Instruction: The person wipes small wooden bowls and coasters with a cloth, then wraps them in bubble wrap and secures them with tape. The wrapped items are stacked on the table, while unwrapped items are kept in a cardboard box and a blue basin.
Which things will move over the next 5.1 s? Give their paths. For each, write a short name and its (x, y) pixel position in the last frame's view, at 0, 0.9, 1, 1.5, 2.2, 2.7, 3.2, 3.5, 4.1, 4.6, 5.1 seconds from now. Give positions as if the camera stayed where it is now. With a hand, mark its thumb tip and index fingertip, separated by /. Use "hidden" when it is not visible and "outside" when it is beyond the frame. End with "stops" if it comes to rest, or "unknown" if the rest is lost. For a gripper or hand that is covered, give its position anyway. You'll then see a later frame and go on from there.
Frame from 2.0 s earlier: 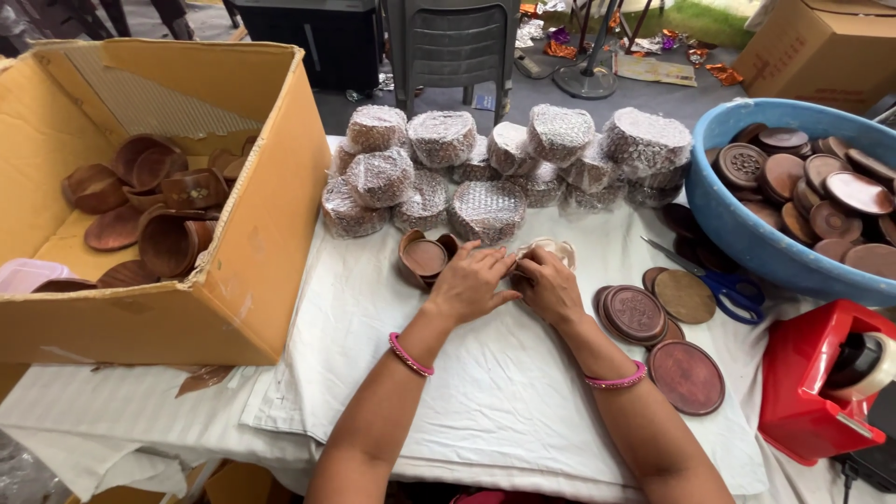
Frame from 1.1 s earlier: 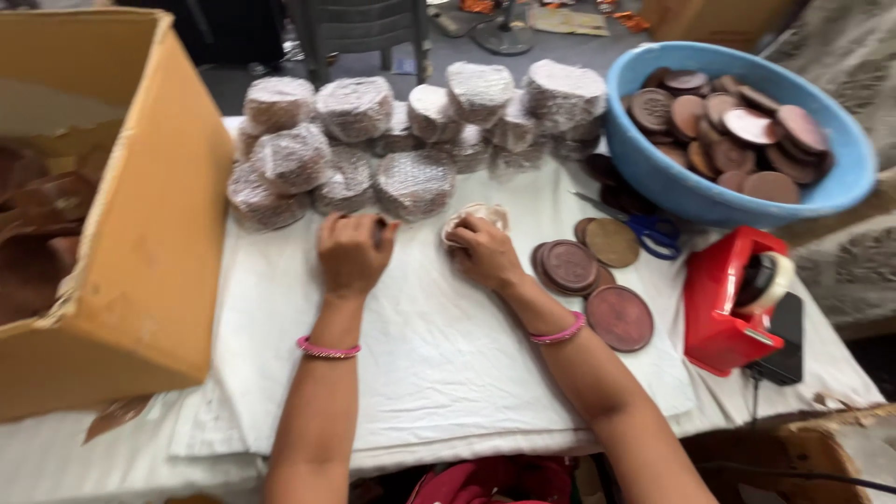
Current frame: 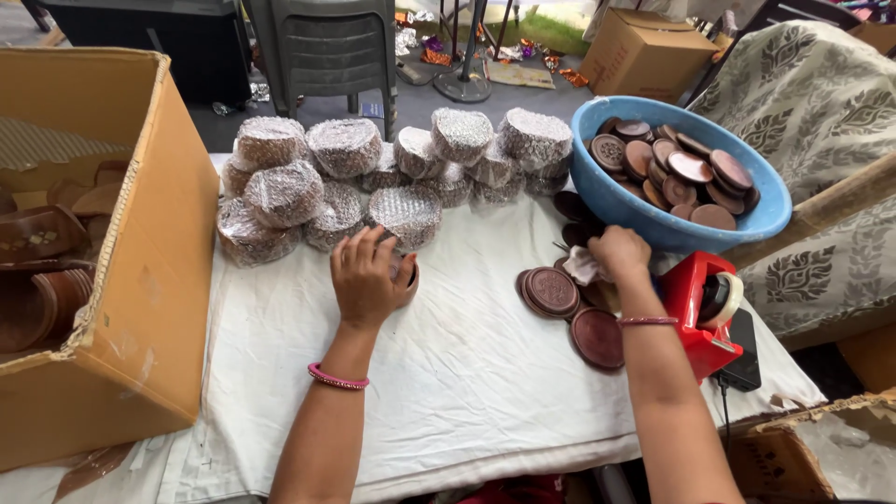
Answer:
whitish wiping cloth: (581, 265) (467, 249) (471, 255) (442, 258) (452, 242) (450, 240) (449, 241) (443, 233) (448, 254) (434, 241) (435, 246)
wooden coaster holder bowl: (396, 277) (362, 290) stops
left hand: (413, 255)/(389, 243) (415, 245)/(422, 232) (414, 245)/(420, 233) (410, 244)/(435, 238) (408, 250)/(432, 242) (413, 249)/(438, 244) (394, 242)/(428, 233) (424, 249)/(443, 245) (411, 245)/(422, 236) (408, 246)/(440, 235) (398, 244)/(440, 234)
right hand: (595, 241)/(605, 243) (449, 282)/(449, 264) (444, 295)/(449, 292) (440, 244)/(444, 234) (440, 264)/(438, 249) (443, 262)/(440, 244) (442, 272)/(442, 256) (448, 251)/(450, 228) (455, 266)/(457, 246) (439, 268)/(444, 230) (428, 287)/(417, 249)

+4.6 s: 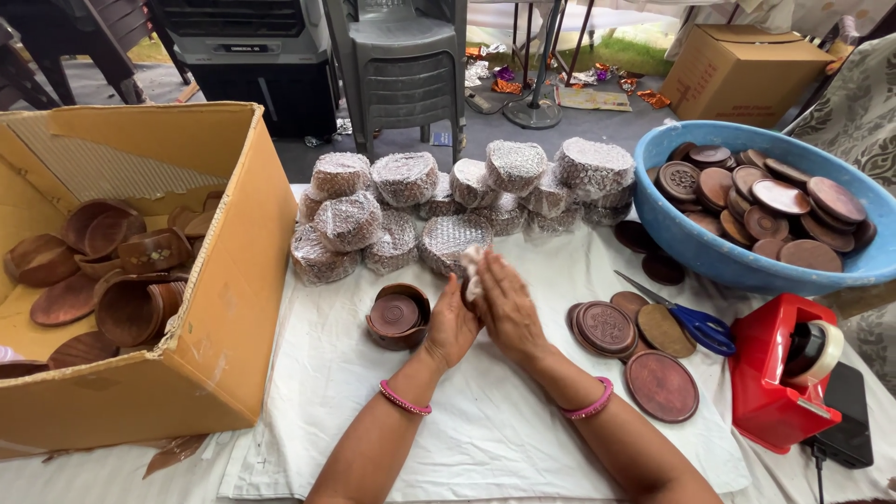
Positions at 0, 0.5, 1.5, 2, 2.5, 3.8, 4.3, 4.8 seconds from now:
whitish wiping cloth: (473, 270) (474, 275) (469, 262) (491, 258) (516, 269) (471, 263) (489, 287) (474, 277)
left hand: (449, 274)/(481, 264) (438, 272)/(481, 263) (436, 275)/(480, 265) (443, 274)/(494, 270) (467, 278)/(483, 263) (442, 273)/(471, 264) (452, 275)/(468, 268) (435, 270)/(469, 261)
right hand: (477, 297)/(482, 260) (466, 315)/(456, 278) (468, 295)/(470, 256) (486, 286)/(497, 250) (516, 266)/(529, 242) (474, 293)/(477, 261) (486, 284)/(490, 269) (471, 301)/(475, 274)

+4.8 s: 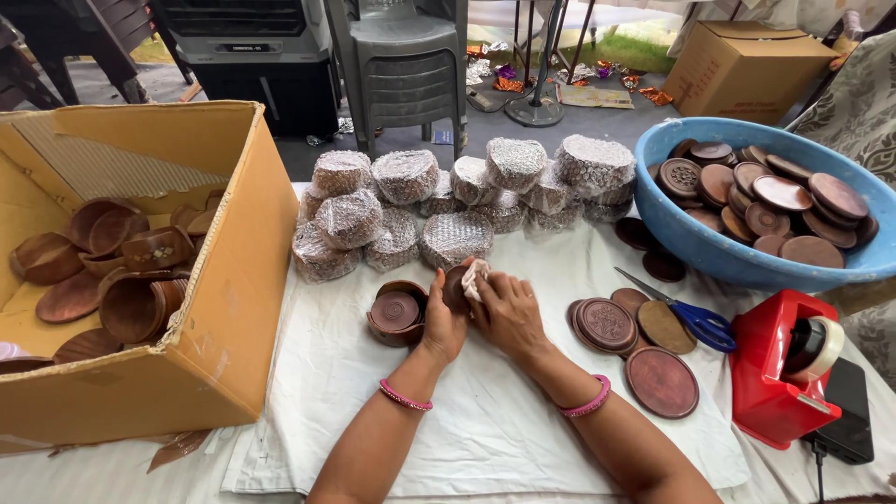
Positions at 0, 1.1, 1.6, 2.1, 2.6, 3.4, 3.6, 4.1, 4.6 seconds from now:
whitish wiping cloth: (476, 277) (522, 273) (520, 278) (535, 281) stops
wooden coaster holder bowl: (398, 314) (404, 328) (467, 315) (480, 312) (488, 314) (470, 318) stops
small round wooden coaster: (458, 288) (404, 325) (470, 306) (485, 308) (495, 308) (505, 307) stops
left hand: (437, 270)/(472, 261) (387, 311)/(388, 304) (468, 348)/(459, 265) (493, 333)/(483, 297) (504, 333)/(487, 287) (620, 377)/(632, 347) (801, 503)/(820, 458) outside (886, 502)/outside
right hand: (474, 301)/(478, 274) (515, 299)/(528, 262) (520, 291)/(524, 284) (636, 311)/(654, 284) outside outside outside outside outside

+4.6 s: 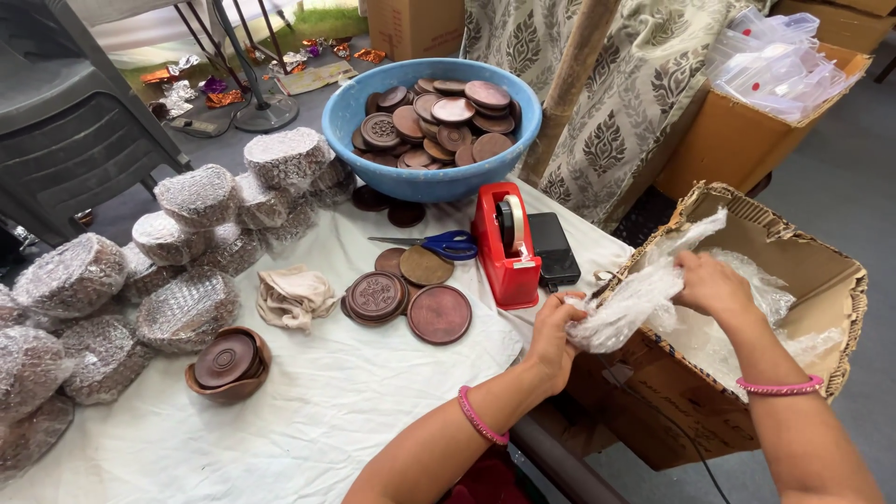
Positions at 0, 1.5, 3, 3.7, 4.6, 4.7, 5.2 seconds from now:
clear bubble wrap sheet: (638, 294) (228, 391) (217, 398) (199, 376) (183, 419) (195, 426) (222, 426)
left hand: (577, 311)/(579, 295) (184, 361)/(151, 358) (141, 420)/(112, 385) (154, 396)/(149, 388) (49, 440)/(143, 369) (112, 422)/(154, 374) (142, 420)/(166, 423)
right hand: (671, 296)/(678, 266) (311, 386)/(299, 370) (263, 337)/(249, 314) (237, 299)/(234, 286) (210, 385)/(212, 347) (208, 379)/(208, 358) (234, 362)/(243, 345)

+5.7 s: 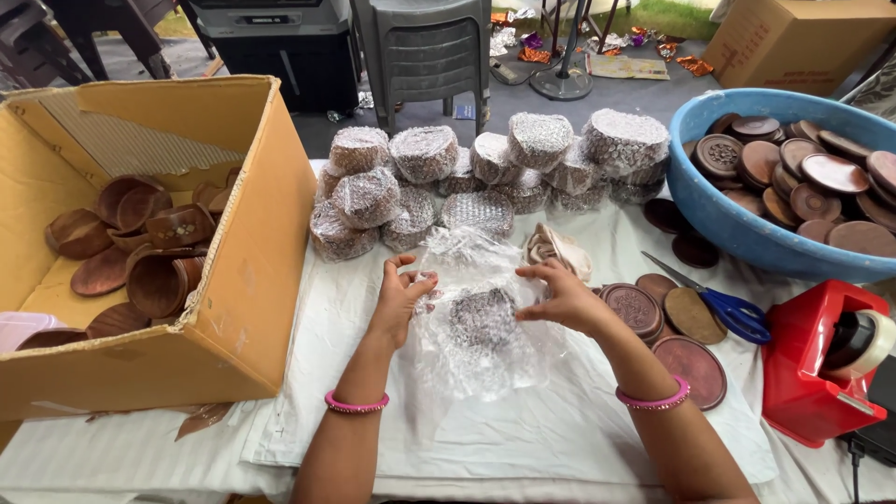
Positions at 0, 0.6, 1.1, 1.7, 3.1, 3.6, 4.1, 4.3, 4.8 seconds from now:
wooden coaster holder bowl: (483, 319) (485, 317) (484, 314) (480, 296) (484, 289) (480, 294) (479, 294) (477, 296) (486, 298)
clear bubble wrap sheet: (476, 311) (478, 326) (479, 321) (473, 316) (487, 296) (476, 301) (473, 304) (476, 304) (489, 301)
left hand: (433, 279)/(413, 260) (496, 365)/(474, 264) (475, 362)/(459, 247) (480, 342)/(465, 256) (464, 296)/(439, 260) (414, 257)/(401, 236) (405, 242)/(402, 241) (459, 275)/(428, 248) (469, 286)/(471, 258)
right hand: (514, 314)/(513, 272) (499, 373)/(478, 266) (494, 357)/(480, 278) (493, 363)/(490, 277) (491, 290)/(504, 286) (486, 290)/(507, 275) (484, 294)/(516, 278) (481, 294)/(514, 280) (494, 267)/(492, 251)

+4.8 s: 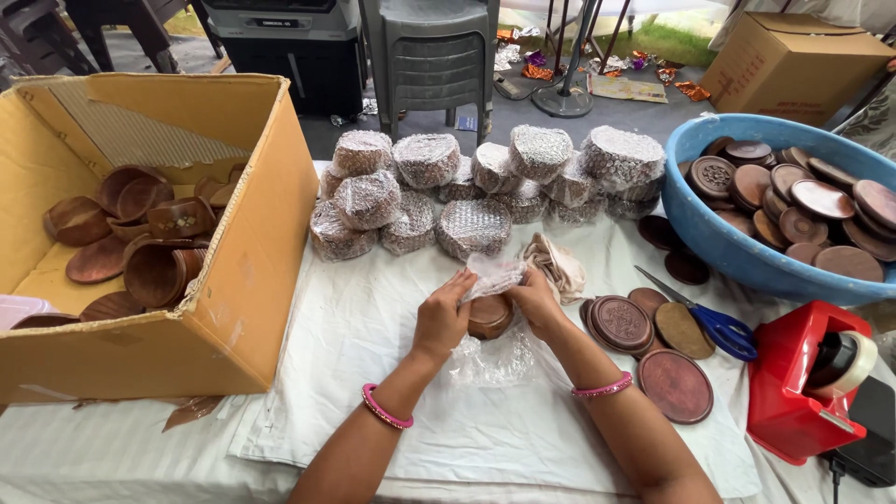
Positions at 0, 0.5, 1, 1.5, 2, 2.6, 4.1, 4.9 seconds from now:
clear bubble wrap sheet: (490, 316) (493, 317) (491, 325) (481, 335) (486, 336) (487, 333) (487, 316) (490, 313)
left hand: (470, 301)/(475, 273) (508, 341)/(477, 291) (505, 338)/(481, 307) (491, 356)/(474, 271) (495, 350)/(495, 291) (489, 346)/(487, 297) (494, 341)/(476, 288) (482, 294)/(477, 278)
right hand: (496, 283)/(495, 267) (506, 258)/(486, 265) (485, 287)/(474, 276) (481, 312)/(483, 297) (505, 302)/(522, 267) (498, 291)/(498, 281) (509, 328)/(505, 322) (515, 323)/(527, 276)

